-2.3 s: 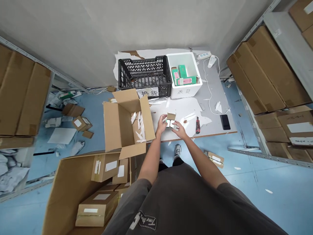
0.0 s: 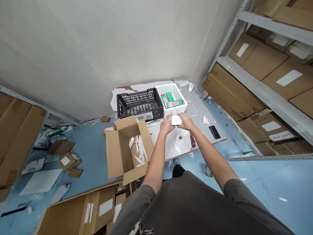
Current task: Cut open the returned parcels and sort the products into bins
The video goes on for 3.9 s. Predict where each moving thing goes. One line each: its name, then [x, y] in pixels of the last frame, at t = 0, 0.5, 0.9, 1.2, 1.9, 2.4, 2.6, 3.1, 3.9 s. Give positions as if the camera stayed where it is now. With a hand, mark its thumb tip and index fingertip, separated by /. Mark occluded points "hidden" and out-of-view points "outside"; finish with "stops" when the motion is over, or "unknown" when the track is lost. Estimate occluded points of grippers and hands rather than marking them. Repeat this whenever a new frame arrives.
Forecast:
green, pink and white product box: [177, 121] [168, 89] [164, 91] [165, 92] [165, 92] [165, 92] [165, 92] [165, 92] hidden
open cardboard box with paper scraps: [130, 149] [130, 149] [130, 149] [130, 149] [130, 149] [135, 147] [135, 149] [181, 134] outside
left hand: [174, 125]/[174, 115] [171, 91]/[169, 78] [167, 92]/[164, 78] [160, 100]/[154, 85] [130, 165]/[127, 151] [136, 174]/[136, 170] [135, 175]/[136, 174] [178, 166]/[177, 163] [288, 211]/[290, 211]
right hand: [177, 125]/[175, 116] [171, 91]/[169, 79] [171, 91]/[168, 78] [164, 94]/[162, 81] [136, 153]/[131, 141] [151, 166]/[150, 162] [152, 166]/[151, 164] [195, 165]/[194, 161] outside

